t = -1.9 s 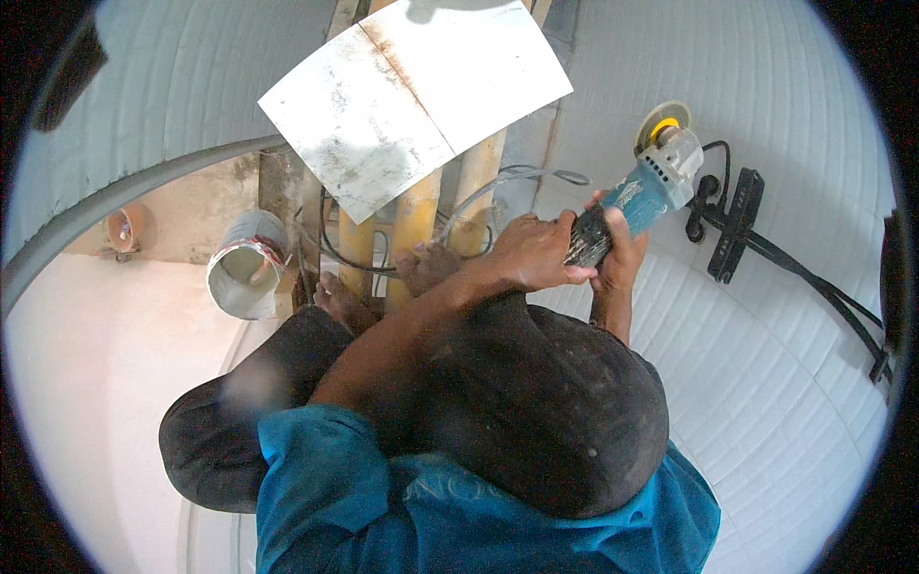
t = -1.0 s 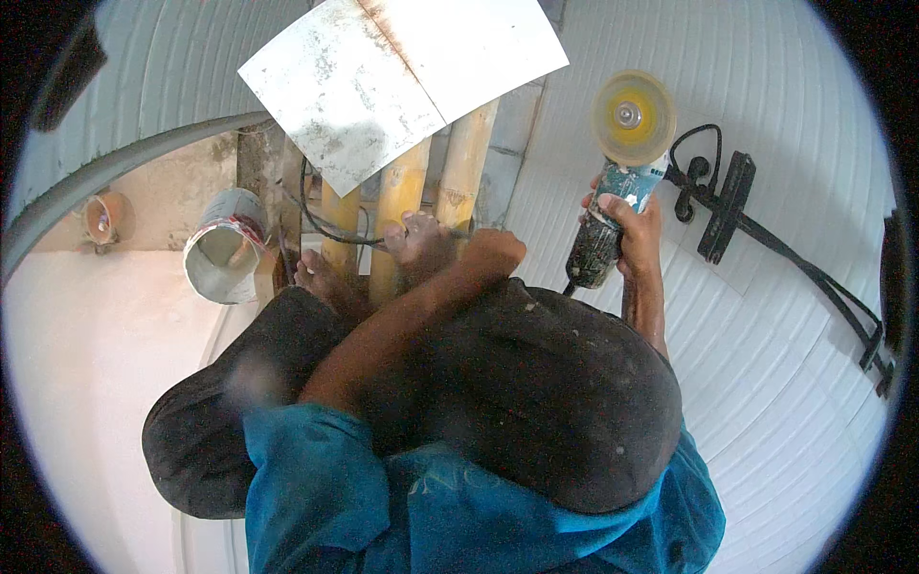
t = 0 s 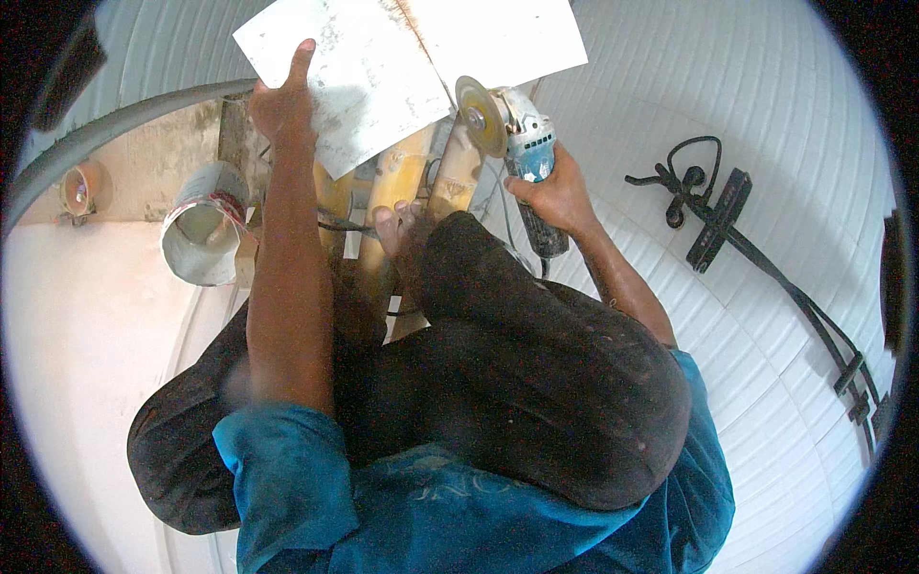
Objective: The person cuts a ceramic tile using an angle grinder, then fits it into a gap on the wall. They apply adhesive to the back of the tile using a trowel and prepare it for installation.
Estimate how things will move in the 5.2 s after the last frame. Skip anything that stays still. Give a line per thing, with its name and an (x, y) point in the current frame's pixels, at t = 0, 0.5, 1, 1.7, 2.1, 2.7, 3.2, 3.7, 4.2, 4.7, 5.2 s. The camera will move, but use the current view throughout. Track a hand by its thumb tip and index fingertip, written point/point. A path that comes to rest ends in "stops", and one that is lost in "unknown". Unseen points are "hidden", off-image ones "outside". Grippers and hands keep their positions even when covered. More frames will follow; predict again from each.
blue angle grinder: (528, 158) (528, 153) (528, 152) (527, 149) (530, 145) (530, 145) (525, 134) (525, 140) (523, 120) (520, 108) (521, 109)
right hand: (511, 181)/(527, 148) (514, 179)/(530, 147) (514, 177)/(528, 144) (513, 173)/(529, 143) (512, 173)/(529, 141) (513, 172)/(528, 140) (508, 159)/(525, 129) (508, 163)/(525, 134) (504, 144)/(520, 113) (498, 135)/(516, 102) (503, 133)/(517, 107)

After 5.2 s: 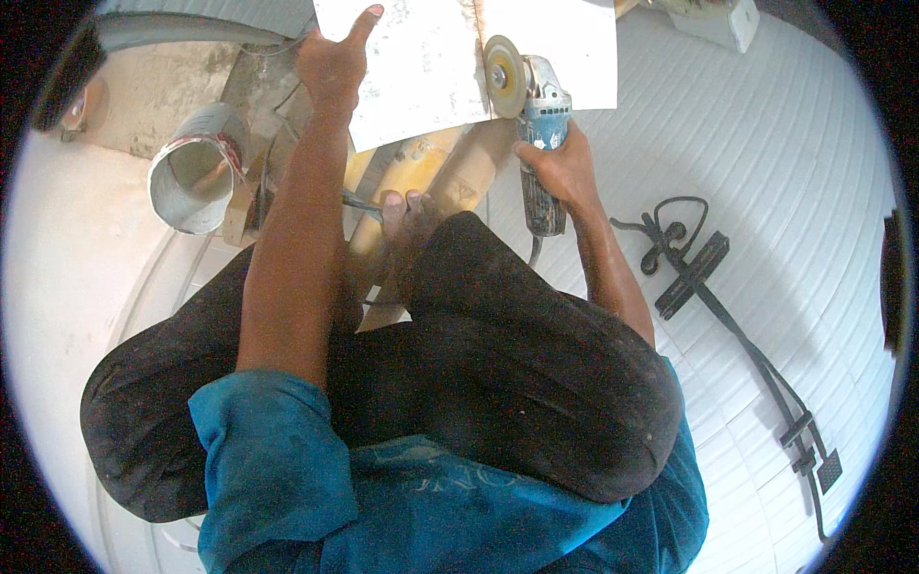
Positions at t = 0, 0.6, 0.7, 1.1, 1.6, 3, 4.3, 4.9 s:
blue angle grinder: (541, 129) (543, 112) (543, 113) (543, 102) (543, 101) (538, 79) (537, 55) (534, 41)
large white ceramic tile: (467, 56) (470, 52) (470, 52) (471, 50) (473, 49) (475, 44) stops
right hand: (521, 146)/(537, 127) (519, 132)/(538, 112) (521, 133)/(539, 114) (519, 121)/(537, 102) (520, 120)/(537, 100) (514, 101)/(531, 81) (512, 73)/(531, 58) (512, 59)/(529, 44)

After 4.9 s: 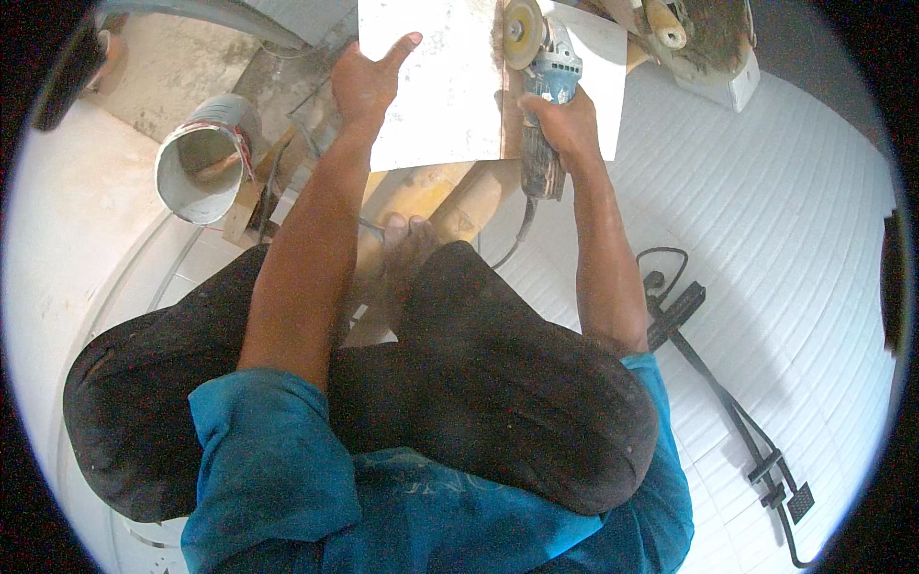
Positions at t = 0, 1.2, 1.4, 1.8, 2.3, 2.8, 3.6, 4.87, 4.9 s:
blue angle grinder: (549, 88) (550, 63) (549, 61) (555, 63) (573, 141) (592, 243) (585, 223) (599, 234) (597, 234)
large white ceramic tile: (491, 77) (493, 73) (493, 71) (565, 91) stops
small white tile offcut: hidden hidden hidden (425, 81) (423, 83) (478, 121) (474, 124) (465, 123) (465, 123)
left hand: (420, 42)/(382, 53) (422, 42)/(386, 58) (421, 42)/(387, 57) (407, 43)/(381, 60) (396, 42)/(369, 59) (464, 75)/(429, 83) (439, 89)/(399, 92) (540, 276)/(546, 202) (533, 273)/(541, 198)
right hand: (526, 102)/(543, 89) (526, 77)/(541, 67) (526, 75)/(539, 66) (533, 76)/(543, 68) (555, 155)/(562, 138) (583, 246)/(575, 227) (581, 221)/(572, 203) (586, 231)/(578, 211) (578, 225)/(572, 212)

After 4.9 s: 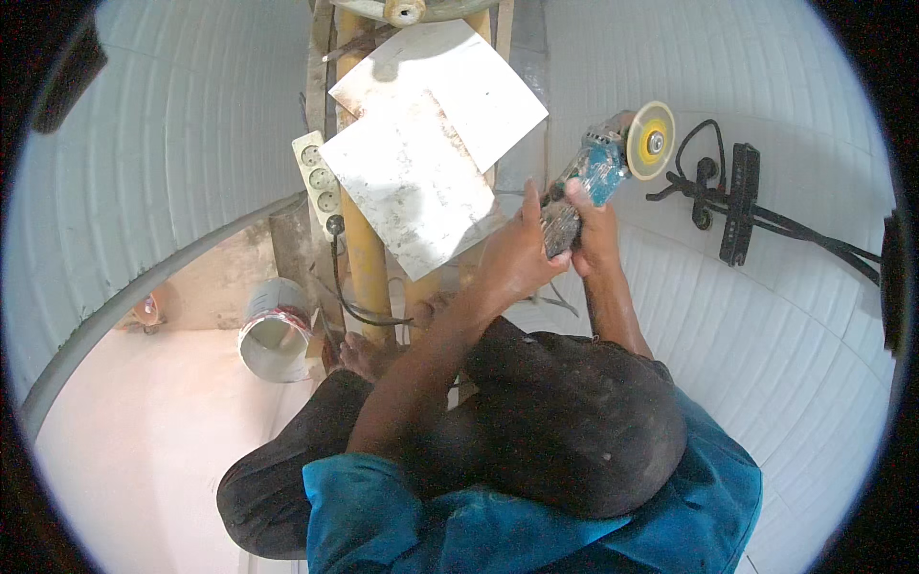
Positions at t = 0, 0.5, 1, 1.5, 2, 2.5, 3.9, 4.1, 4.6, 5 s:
blue angle grinder: (600, 175) (599, 164) (564, 109) (559, 102) (565, 105) (591, 122) (586, 137) (556, 128) (444, 97) (359, 45)
large white ceramic tile: (448, 86) (448, 86) (448, 86) (448, 86) (448, 86) (448, 86) (442, 105) (415, 108) (162, 139) (90, 237)
small white tile offcut: (406, 184) (415, 179) (412, 179) (361, 198) (342, 205) (329, 159) (371, 72) stops
left hand: (569, 258)/(528, 183) (356, 156)/(324, 164) (355, 188)/(352, 204) (285, 222)/(294, 208) (272, 231)/(281, 221) (276, 187)/(288, 184) (321, 156)/(346, 152) (357, 172)/(358, 171) (125, 303)/(133, 304) (74, 384)/(78, 378)
right hand: (569, 186)/(563, 173) (566, 180)/(573, 171) (541, 119)/(538, 110) (538, 115)/(530, 106) (545, 118)/(537, 106) (574, 132)/(564, 123) (561, 146)/(553, 132) (534, 141)/(527, 125) (465, 139)/(460, 84) (389, 86)/(388, 39)

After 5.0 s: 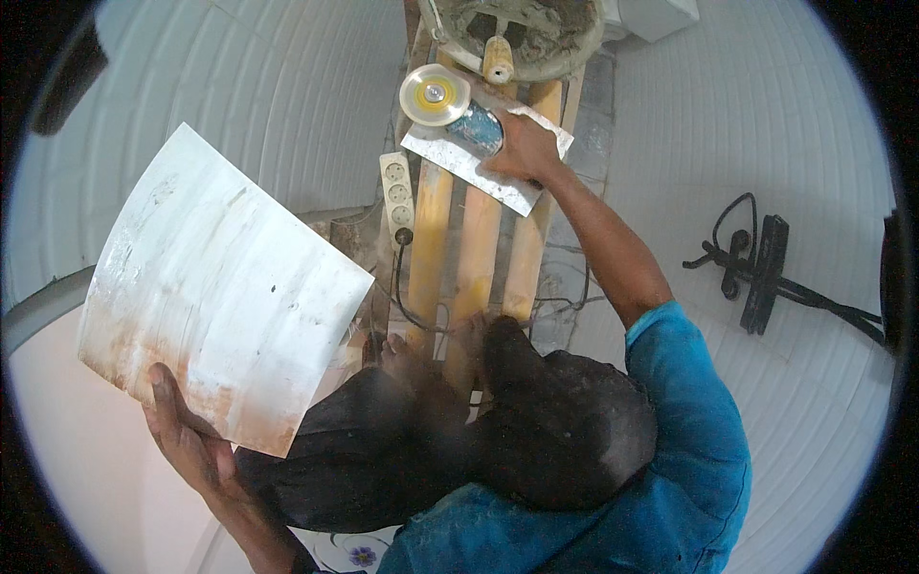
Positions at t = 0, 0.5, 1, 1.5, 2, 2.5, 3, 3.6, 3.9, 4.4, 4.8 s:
blue angle grinder: (467, 121) (469, 107) (477, 107) (483, 107) (488, 115) (472, 172) stops
large white ceramic tile: (218, 294) (200, 352) (158, 506) (108, 429) (82, 390) hidden hidden hidden hidden hidden hidden
left hand: (157, 367)/(152, 350) (151, 365)/(158, 333) (154, 359)/(137, 318) (165, 313)/(156, 287) (164, 293)/(164, 256) (101, 351)/(88, 304) unknown
right hand: (485, 168)/(494, 118) (487, 152)/(501, 107) (499, 165)/(508, 98) (494, 167)/(513, 93) (509, 159)/(541, 98) (251, 44)/(263, 0) unknown

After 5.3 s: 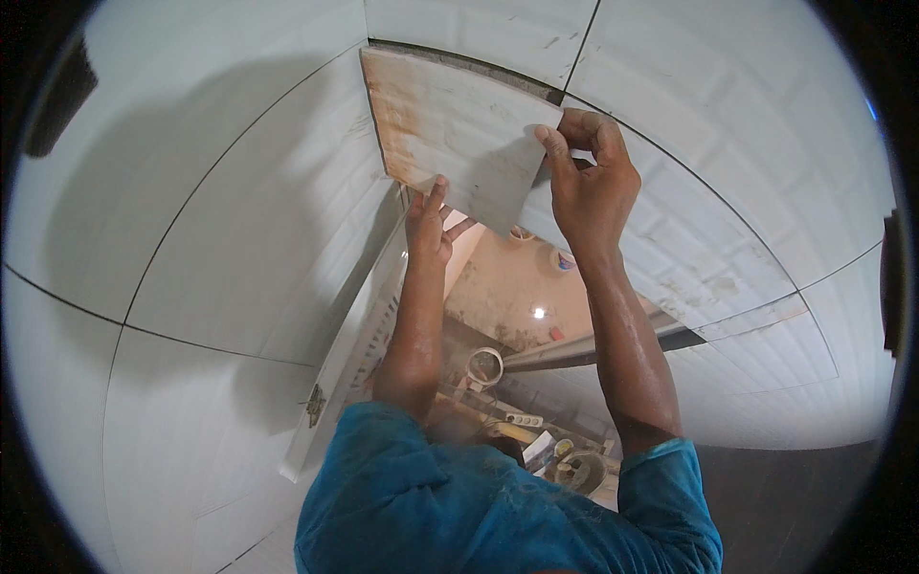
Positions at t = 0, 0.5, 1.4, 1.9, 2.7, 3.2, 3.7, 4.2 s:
large white ceramic tile: (457, 136) (458, 130) (464, 136) (458, 148) (459, 157) (457, 148) stops
right hand: (544, 128)/(563, 120) (545, 122)/(561, 106) (569, 119)/(577, 108) (576, 110)/(574, 107) (570, 109)/(568, 101) (562, 107)/(562, 99) stops

